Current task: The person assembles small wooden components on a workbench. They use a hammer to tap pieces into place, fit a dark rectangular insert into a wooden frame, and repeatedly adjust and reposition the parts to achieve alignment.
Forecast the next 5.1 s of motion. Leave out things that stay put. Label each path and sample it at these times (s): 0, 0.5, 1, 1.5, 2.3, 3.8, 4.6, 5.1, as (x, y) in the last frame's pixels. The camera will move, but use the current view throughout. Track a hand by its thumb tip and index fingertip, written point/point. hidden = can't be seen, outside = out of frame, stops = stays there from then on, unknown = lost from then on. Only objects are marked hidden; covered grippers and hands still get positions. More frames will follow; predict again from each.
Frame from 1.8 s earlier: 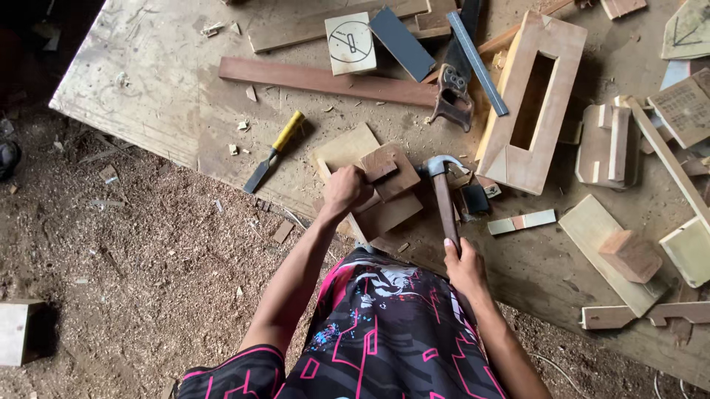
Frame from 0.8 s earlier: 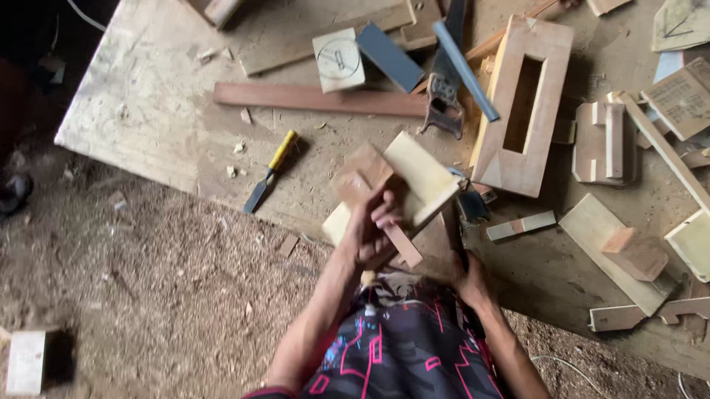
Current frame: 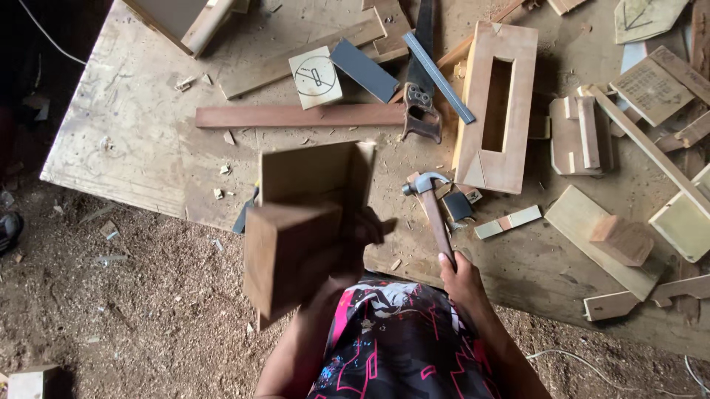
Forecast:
claw hammer with wooden handle: (435, 216) (454, 253) (474, 242) (513, 273) (512, 260) (517, 250) (610, 270) (626, 283)
wooden assembly with plywood base, block and thin reddish strip: (311, 222) (385, 228) (447, 184) (451, 181) (410, 197) (369, 185) (381, 175) (381, 175)
left hand: (333, 222)/(346, 253) (361, 207)/(369, 226) (475, 181)/(473, 188) (476, 205)/(473, 201) (406, 181)/(409, 190) (361, 179)/(359, 196) (506, 224)/(498, 198) (561, 254)/(569, 210)
right hand: (442, 256)/(446, 266) (445, 258)/(448, 266) (457, 283)/(458, 292) (483, 304)/(480, 312) (486, 297)/(485, 304) (497, 285)/(498, 295) (587, 297)/(582, 306) (607, 296)/(603, 307)

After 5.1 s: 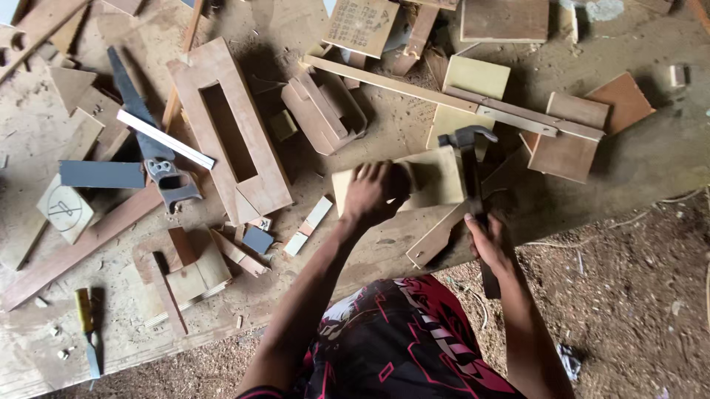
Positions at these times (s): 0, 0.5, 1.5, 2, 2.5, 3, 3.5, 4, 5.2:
claw hammer with wooden handle: (475, 194) (469, 182) (429, 201) (429, 201) (429, 201) (430, 199) (435, 199) (557, 157) (639, 127)
narrow plywood board with wooden block: (402, 183) (315, 202) (334, 222) (334, 225) (326, 225) (322, 229) (316, 218) stops
left hand: (400, 205)/(385, 157) (290, 194)/(318, 186) (329, 222)/(337, 225) (322, 218)/(323, 222) (322, 220)/(314, 217) (330, 239)/(297, 216) (350, 266)/(346, 254) (420, 232)/(395, 201) (466, 177)/(443, 174)
right hand: (465, 216)/(471, 226) (456, 207)/(466, 212) (328, 274)/(333, 216) (342, 266)/(335, 218) (328, 267)/(338, 228) (418, 243)/(439, 230) (423, 230)/(437, 231) (520, 207)/(529, 210) (704, 110)/(701, 110)

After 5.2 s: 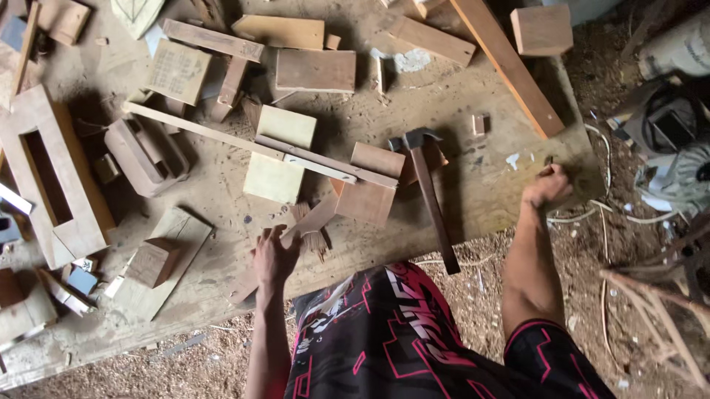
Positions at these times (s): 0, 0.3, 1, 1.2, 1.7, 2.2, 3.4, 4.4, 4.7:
narrow plywood board with wooden block: (161, 264) (161, 264) (161, 264) (161, 264) (161, 264) (195, 254) outside outside (18, 272)
left hand: (299, 234)/(284, 228) (308, 237)/(297, 229) (284, 268)/(287, 255) (258, 271)/(266, 271) (218, 274)/(231, 280) (187, 319)/(201, 321) (34, 351)/(52, 350) (18, 333)/(23, 331) (46, 332)/(58, 329)
right hand: (550, 168)/(549, 168) (491, 175)/(496, 173) (294, 255)/(295, 255) (274, 270)/(270, 264) (221, 284)/(220, 269) (220, 252)/(177, 239) (2, 303)/outside (6, 300)/outside (13, 279)/(33, 246)

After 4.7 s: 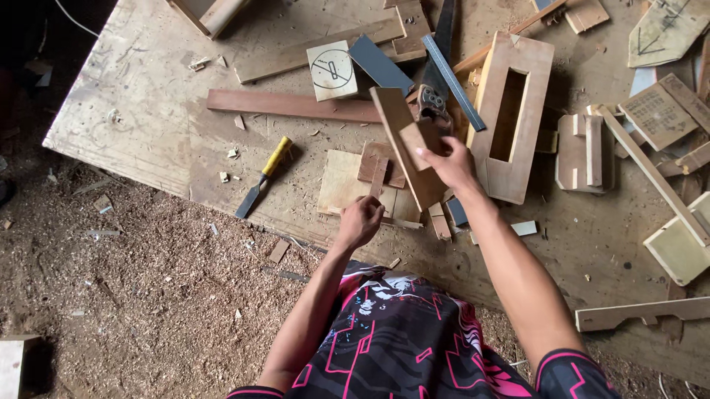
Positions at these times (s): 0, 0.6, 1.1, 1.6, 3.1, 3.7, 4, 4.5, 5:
wooden assembly with plywood base, block and thin reddish strip: (368, 183) (368, 183) (368, 183) (368, 183) (368, 183) (368, 183) (368, 183) (368, 183) (389, 173)
narrow plywood board with wooden block: (410, 147) (452, 201) (452, 208) (440, 206) (445, 194) (422, 118) (392, 135) (392, 140) (343, 115)
left hand: (382, 209)/(378, 211) (340, 202)/(335, 218) (347, 207)/(339, 209) (428, 256)/(418, 250) (400, 206)/(384, 197) (379, 163)/(382, 136) (365, 162)/(380, 138) (367, 166)/(378, 145) (324, 136)/(318, 123)
right hand: (420, 153)/(437, 139) (462, 230)/(456, 217) (451, 246)/(450, 222) (433, 238)/(452, 208) (444, 221)/(476, 198) (441, 192)/(438, 182) (434, 209)/(431, 207) (419, 231)/(429, 216) (431, 214)/(433, 208)

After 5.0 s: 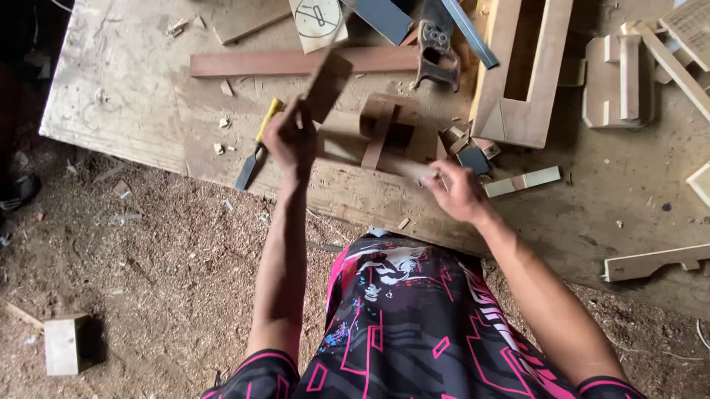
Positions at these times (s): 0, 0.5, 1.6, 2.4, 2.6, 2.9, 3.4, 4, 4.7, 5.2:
wooden assembly with plywood base, block and thin reddish strip: (380, 139) (422, 121) (371, 139) (369, 154) (368, 158) (368, 152) (371, 155) (368, 164) (373, 169) (382, 177)
narrow plywood board with wooden block: (322, 80) (292, 110) (277, 103) stops
left hand: (306, 106)/(297, 93) (274, 129)/(271, 125) (241, 99)/(229, 99) (327, 178)/(314, 160) (326, 173)/(323, 167) (313, 179)/(324, 176) (294, 187)/(307, 180) (333, 195)/(333, 190) (344, 195)/(353, 190) (362, 217)/(365, 213)
right hand: (429, 178)/(430, 171) (488, 141)/(475, 143) (406, 185)/(404, 186) (396, 206)/(404, 229) (391, 208)/(390, 230) (403, 198)/(396, 210) (408, 203)/(402, 189) (414, 223)/(407, 208) (448, 180)/(474, 165) (462, 174)/(476, 164)

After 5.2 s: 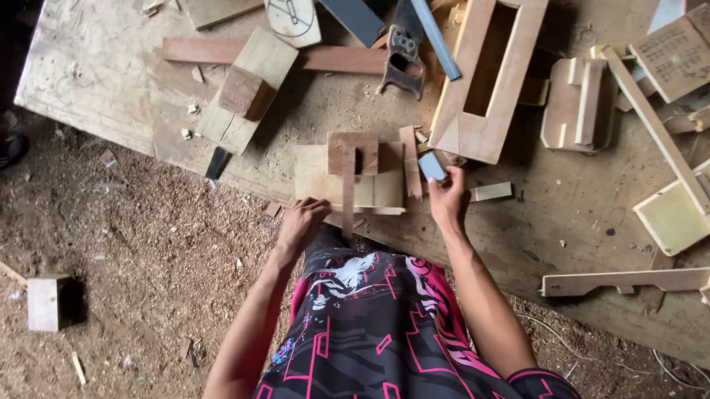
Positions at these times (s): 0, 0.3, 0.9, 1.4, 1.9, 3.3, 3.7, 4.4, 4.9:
small dark rectangular insert: (432, 167) (415, 177) (397, 178) (396, 185) (370, 158) (347, 135) (349, 136) (348, 134) (340, 135)
left hand: (325, 214)/(330, 210) (338, 223)/(339, 218) (340, 226)/(341, 222) (334, 218)/(338, 215) (335, 218)/(332, 215) (339, 131)/(340, 127) (340, 132)/(340, 128) (315, 133)/(315, 125) (330, 137)/(331, 133)
right hand: (431, 177)/(447, 168) (421, 184)/(431, 177) (405, 185)/(417, 178) (405, 194)/(415, 186) (386, 161)/(386, 149) (372, 139)/(359, 126) (371, 142)/(358, 131) (362, 135)/(361, 118) (352, 132)/(352, 109)

